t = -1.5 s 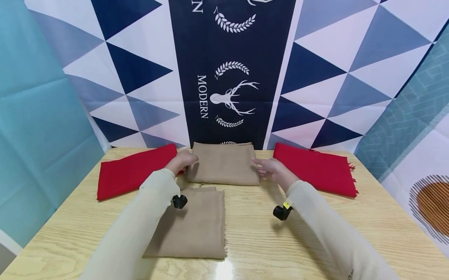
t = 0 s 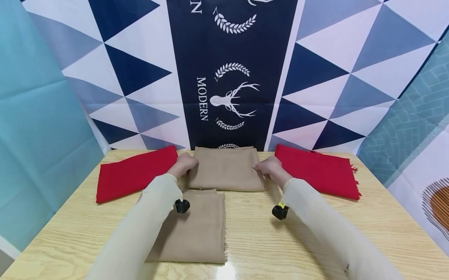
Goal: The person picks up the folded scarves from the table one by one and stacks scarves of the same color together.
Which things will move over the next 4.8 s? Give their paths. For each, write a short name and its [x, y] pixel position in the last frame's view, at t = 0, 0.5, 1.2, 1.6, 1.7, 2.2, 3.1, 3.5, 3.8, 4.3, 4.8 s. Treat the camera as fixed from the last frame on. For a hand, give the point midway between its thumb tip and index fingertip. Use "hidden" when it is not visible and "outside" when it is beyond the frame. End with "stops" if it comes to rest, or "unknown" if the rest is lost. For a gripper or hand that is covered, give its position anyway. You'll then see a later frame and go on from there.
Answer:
right hand: [265, 169] [267, 166] [264, 165] [262, 165] [262, 165] [261, 164] [263, 164] [263, 160] [265, 159] [267, 157] [269, 159]

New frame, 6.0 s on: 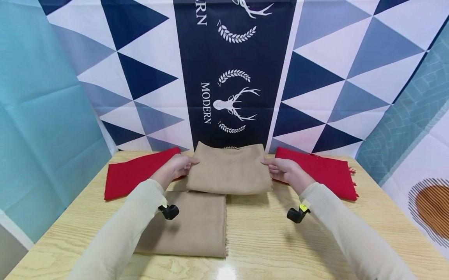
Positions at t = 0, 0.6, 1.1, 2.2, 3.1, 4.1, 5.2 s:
folded beige scarf: [229, 170] [230, 172] [230, 173] [228, 176] [223, 177] [218, 178] [214, 179]
left hand: [206, 161] [205, 164] [206, 165] [203, 164] [197, 166] [192, 167] [188, 167]
right hand: [270, 161] [270, 162] [271, 163] [271, 166] [267, 166] [262, 166] [259, 167]

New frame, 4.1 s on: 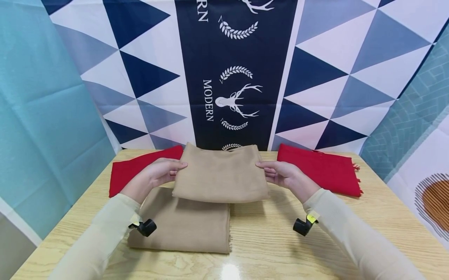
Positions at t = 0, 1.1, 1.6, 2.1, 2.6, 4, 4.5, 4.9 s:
folded beige scarf: [220, 175] [217, 176] [215, 177] [214, 178] [212, 178] [206, 180] [203, 180] [202, 181]
left hand: [194, 165] [191, 165] [188, 166] [187, 167] [185, 167] [179, 168] [177, 168] [175, 169]
right hand: [265, 163] [261, 164] [259, 166] [258, 167] [257, 167] [252, 169] [250, 169] [248, 170]

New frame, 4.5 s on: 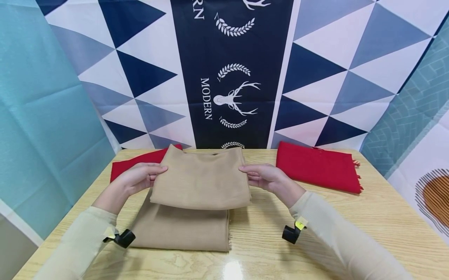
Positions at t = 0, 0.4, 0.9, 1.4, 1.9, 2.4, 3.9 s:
folded beige scarf: [202, 179] [201, 180] [198, 181] [196, 183] [193, 184] [191, 186] [186, 188]
left hand: [175, 168] [173, 168] [171, 169] [168, 171] [165, 172] [163, 174] [158, 177]
right hand: [248, 168] [247, 168] [245, 169] [242, 170] [240, 172] [237, 175] [232, 179]

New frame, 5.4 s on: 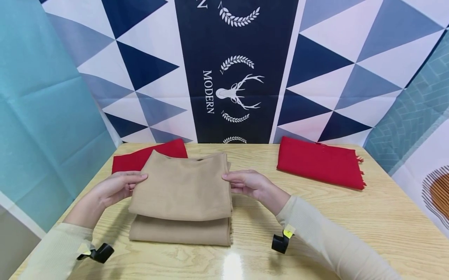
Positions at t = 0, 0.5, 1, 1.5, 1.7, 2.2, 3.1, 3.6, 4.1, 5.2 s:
folded beige scarf: [184, 187] [184, 189] [184, 189] [183, 190] [183, 191] [183, 193] [182, 196] [182, 198] [182, 202] [181, 204]
left hand: [154, 176] [155, 177] [155, 177] [154, 179] [154, 180] [153, 182] [153, 185] [154, 187] [153, 190] [154, 191]
right hand: [230, 177] [230, 179] [231, 179] [231, 181] [230, 181] [230, 183] [230, 186] [230, 189] [230, 192] [230, 198]

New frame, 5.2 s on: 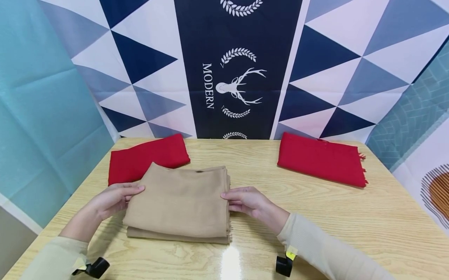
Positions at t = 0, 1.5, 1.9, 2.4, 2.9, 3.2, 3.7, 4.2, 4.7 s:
left hand: [152, 189] [154, 200] [152, 198] [153, 198] [153, 195] [153, 190] [156, 188] [164, 176] [170, 174]
right hand: [230, 196] [230, 202] [231, 201] [232, 199] [237, 195] [239, 189] [249, 179] [265, 171] [278, 168]

